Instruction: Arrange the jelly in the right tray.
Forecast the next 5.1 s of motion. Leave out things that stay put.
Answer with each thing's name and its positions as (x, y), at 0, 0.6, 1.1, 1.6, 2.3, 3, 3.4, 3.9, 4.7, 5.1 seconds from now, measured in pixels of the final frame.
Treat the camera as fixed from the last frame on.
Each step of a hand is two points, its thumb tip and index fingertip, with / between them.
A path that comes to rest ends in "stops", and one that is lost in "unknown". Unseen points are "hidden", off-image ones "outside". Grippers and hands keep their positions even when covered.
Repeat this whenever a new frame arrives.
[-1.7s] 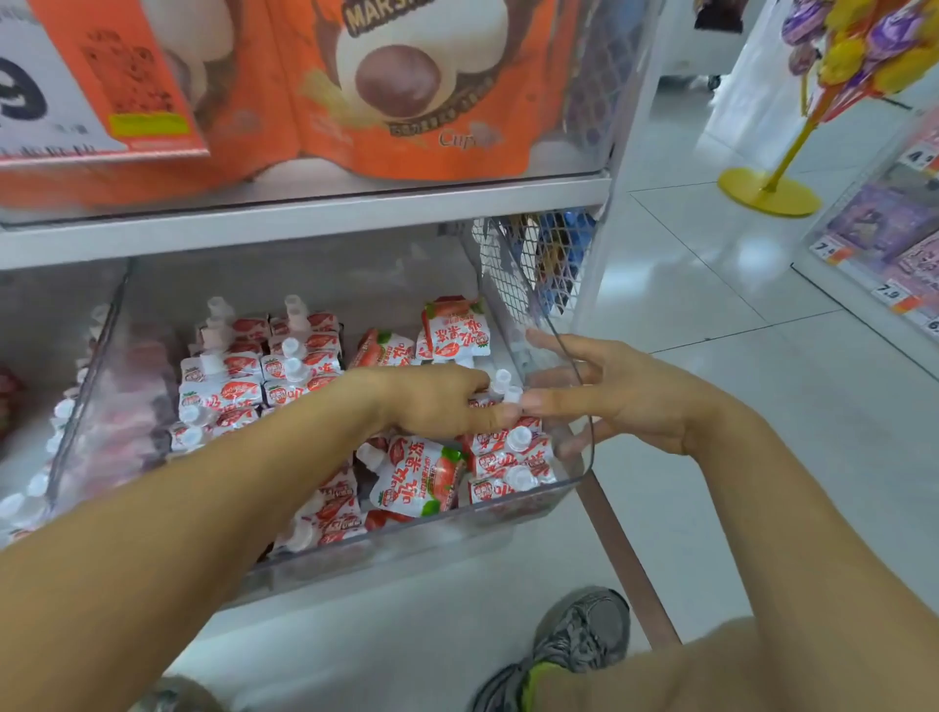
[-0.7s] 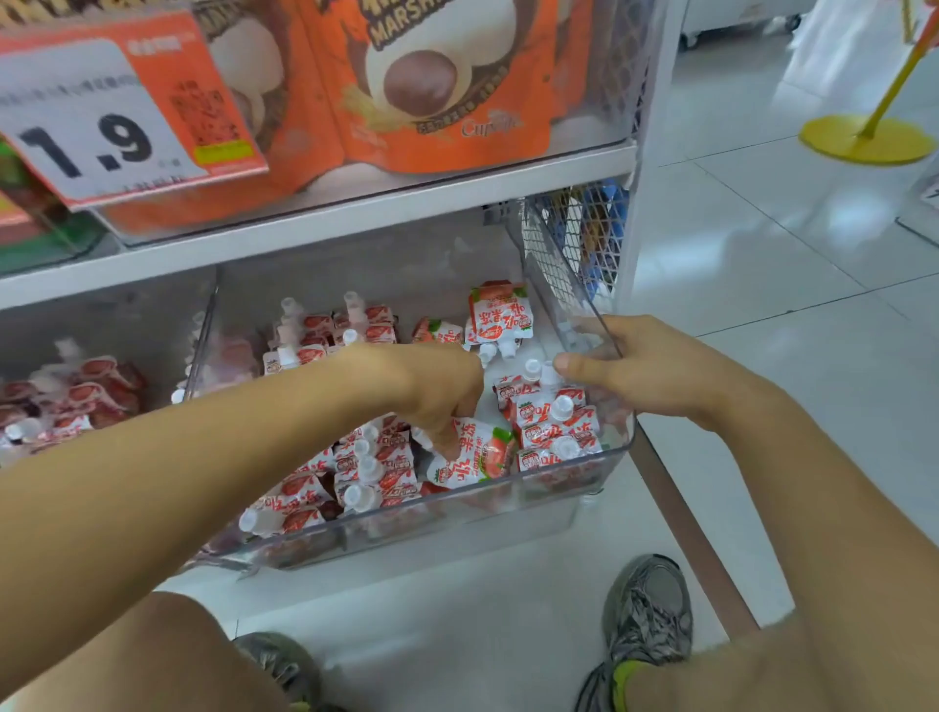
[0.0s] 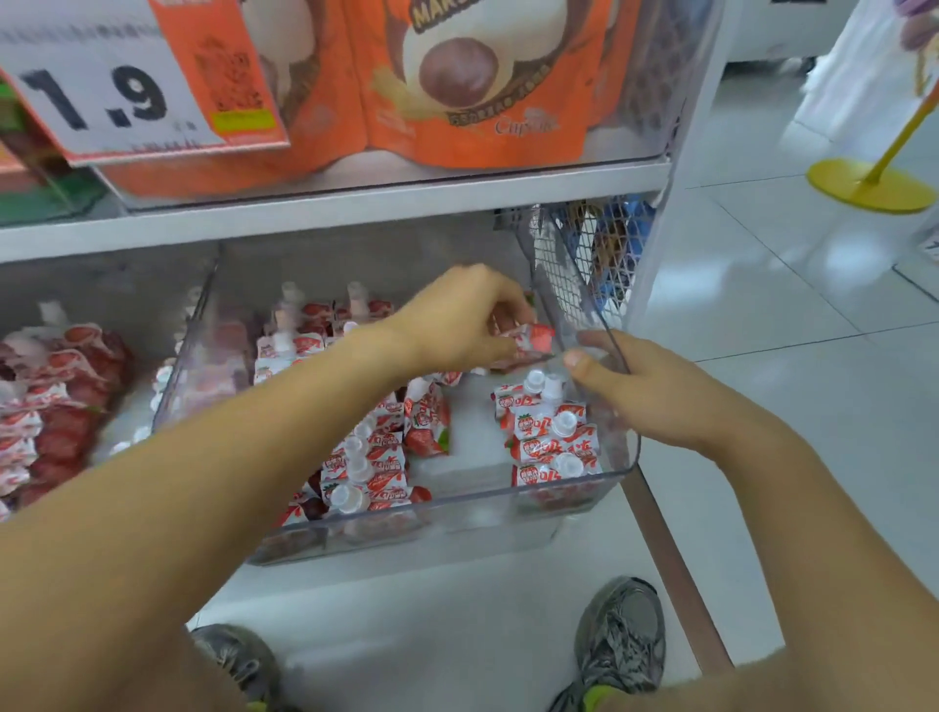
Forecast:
red and white jelly pouch: (525, 341) (515, 334) (531, 303) (524, 323) (548, 283) (549, 283) (521, 299) (494, 312) (500, 297) (502, 291)
red and white jelly pouch: (506, 314) (506, 314) (506, 314) (506, 314) (493, 325) (496, 356) (496, 356) (496, 361) (484, 356) (504, 356)
left hand: (522, 345)/(526, 323) (481, 345)/(524, 305) (510, 307)/(521, 288) (517, 329)/(519, 307) (492, 361)/(510, 293) (522, 320)/(506, 318) (508, 305)/(488, 319) (484, 367)/(471, 329) (461, 349)/(468, 343) (507, 353)/(495, 348)
right hand: (559, 347)/(559, 339) (563, 348)/(564, 331) (563, 352)/(564, 333) (561, 357)/(578, 335) (552, 304)/(577, 290) (555, 308)/(576, 284) (531, 321)/(537, 300) (509, 310)/(505, 291) (507, 302)/(525, 288) (510, 292)/(524, 278)

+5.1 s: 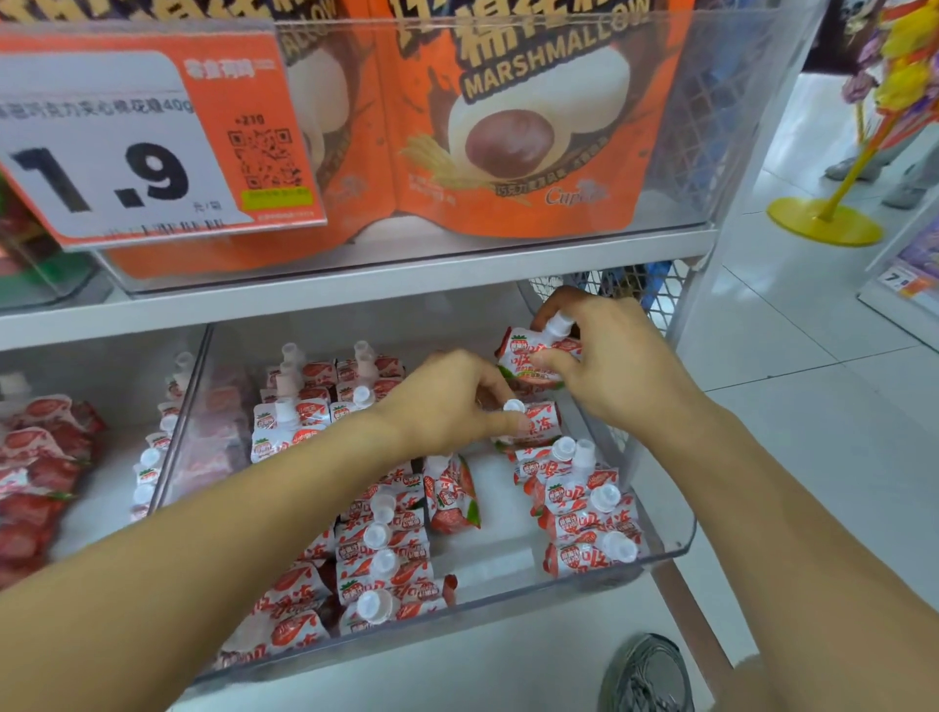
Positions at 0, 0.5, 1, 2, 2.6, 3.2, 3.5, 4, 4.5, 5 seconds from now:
red and white jelly pouch: (533, 355) (572, 352) (566, 331) (523, 387) stops
red and white jelly pouch: (533, 421) (515, 396) (537, 401) (534, 408) stops
red and white jelly pouch: (460, 422) (460, 422) (460, 422) (460, 422) (450, 406) (458, 371) (497, 364) (496, 369) (509, 374) (516, 363)
red and white jelly pouch: (450, 492) (450, 492) (450, 492) (450, 492) (448, 500) (442, 502) (439, 502) (431, 506) (427, 507) (436, 444)
left hand: (534, 417)/(518, 410) (533, 441)/(523, 371) (533, 447)/(529, 397) (497, 478)/(464, 434) (457, 510)/(432, 476) (459, 509)/(447, 468) (460, 506)/(455, 461) (451, 481)/(442, 474) (452, 475)/(444, 470) (474, 418)/(445, 406)
right hand: (533, 350)/(546, 336) (574, 355)/(586, 332) (567, 330)/(582, 313) (535, 371)/(530, 374) (458, 400)/(472, 362) (457, 350)/(479, 368) (505, 335)/(514, 347) (472, 377)/(520, 371) (507, 398)/(488, 373) (527, 399)/(536, 362)

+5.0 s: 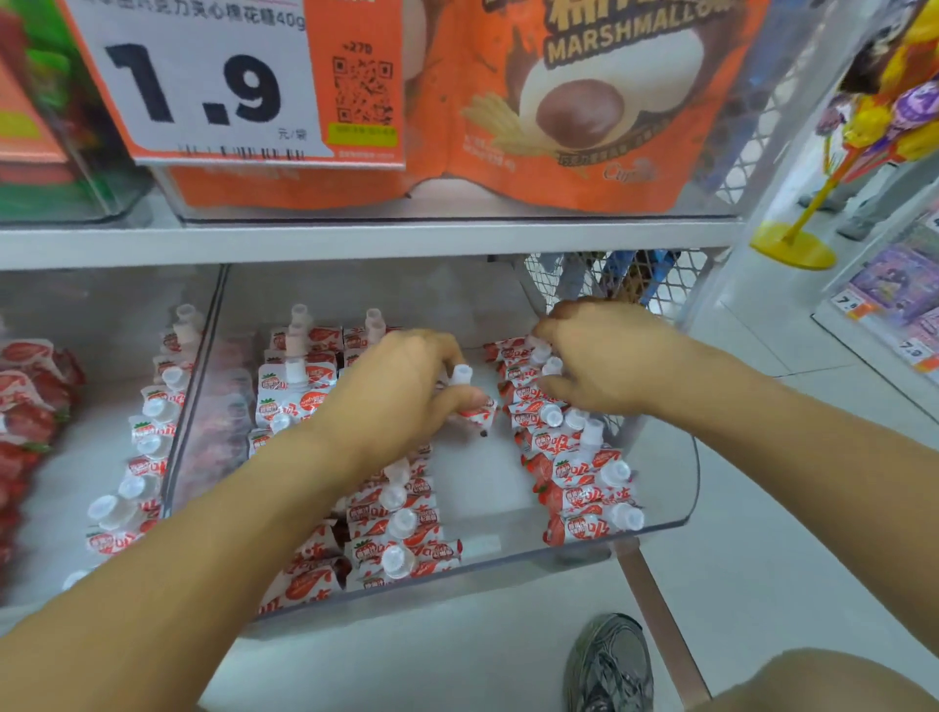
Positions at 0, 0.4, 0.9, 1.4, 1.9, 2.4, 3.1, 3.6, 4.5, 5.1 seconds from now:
red and white jelly pouch: (512, 351) (512, 351) (512, 351) (512, 351) (512, 351) (512, 351) (536, 343) (529, 342) (557, 333) (557, 333)
red and white jelly pouch: (469, 407) (500, 341) (554, 320) (551, 321) (557, 315) (559, 313) (582, 312) (582, 312) (549, 321) (559, 314)
left hand: (493, 389)/(462, 377) (499, 332)/(468, 324) (535, 322)/(519, 297) (532, 326)/(529, 345) (507, 305)/(503, 350) (509, 307)/(498, 346) (556, 313)/(496, 353) (511, 331)/(489, 343) (538, 335)/(516, 313) (563, 330)/(546, 341)
right hand: (538, 376)/(547, 343) (583, 387)/(584, 372) (574, 390)/(573, 377) (580, 385)/(576, 377) (589, 369)/(583, 351) (627, 371)/(615, 319) (603, 370)/(616, 316) (594, 370)/(613, 319) (589, 374)/(609, 323) (603, 369)/(616, 319)

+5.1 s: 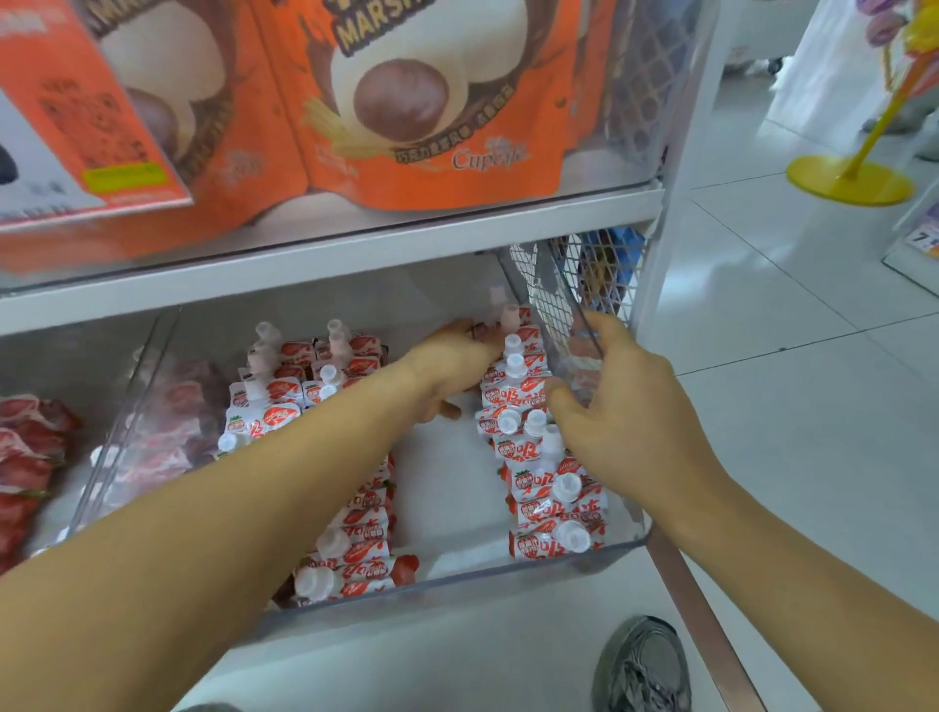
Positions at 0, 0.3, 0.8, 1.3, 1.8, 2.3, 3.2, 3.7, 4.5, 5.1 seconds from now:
red and white jelly pouch: (511, 417) (524, 408) (531, 416) (534, 407) (532, 406) (537, 387) stops
left hand: (519, 328)/(510, 341) (531, 394)/(528, 434) (544, 412)/(540, 430) (566, 402)/(551, 419) (554, 407)/(509, 408) (577, 471)/(557, 449) (563, 429)/(562, 421) (555, 391)/(544, 378) (516, 286)/(480, 312) (552, 364)/(512, 359)
right hand: (548, 372)/(562, 313) (582, 391)/(561, 329) (566, 429)/(554, 338) (552, 479)/(559, 345) (545, 495)/(571, 360) (603, 544)/(565, 398) (588, 549)/(558, 397) (589, 544)/(557, 391) (587, 535)/(558, 385) (586, 530)/(559, 384)

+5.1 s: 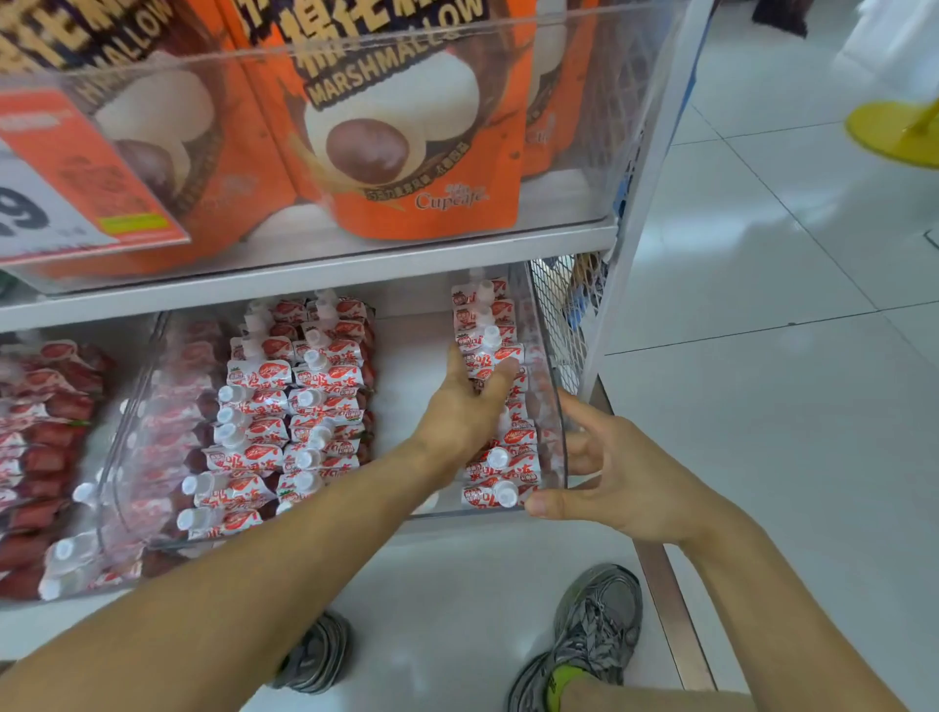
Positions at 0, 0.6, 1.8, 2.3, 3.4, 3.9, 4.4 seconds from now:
clear plastic tray: (337, 393) (339, 395) (364, 395) stops
row of red and white jelly pouches: (329, 401) (329, 401) (333, 403) (340, 400) (369, 402) (372, 396) (383, 389)
left hand: (522, 355)/(493, 341) (517, 482)/(512, 415) (353, 495)/(360, 458) (355, 507)/(365, 443) (384, 420)/(316, 360) (374, 346)/(330, 332) (353, 311)/(368, 332)
right hand: (527, 505)/(525, 375) (526, 506)/(526, 375) (356, 512)/(369, 408) (382, 505)/(363, 390) (378, 458)/(406, 337) (371, 366)/(400, 315) (366, 342)/(373, 321)

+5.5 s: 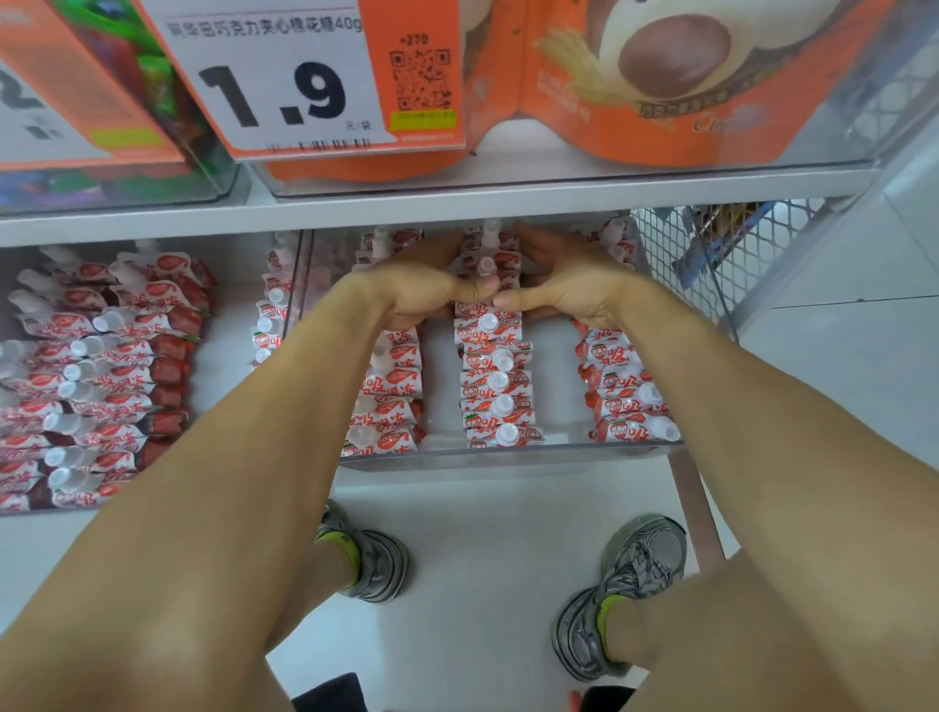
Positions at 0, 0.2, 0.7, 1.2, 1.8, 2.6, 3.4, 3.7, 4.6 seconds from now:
left hand: (509, 288)/(501, 252) (504, 291)/(503, 248) (493, 383)/(484, 276) (506, 450)/(504, 329) (514, 466)/(488, 338) (517, 437)/(451, 336) (539, 404)/(501, 332) (537, 396)/(513, 314) (530, 442)/(533, 370)
right hand: (484, 312)/(495, 239) (482, 319)/(495, 243) (494, 384)/(486, 269) (510, 450)/(499, 310) (501, 468)/(493, 345) (456, 342)/(462, 248) (480, 351)/(498, 266) (475, 363)/(480, 293) (519, 460)/(494, 349)

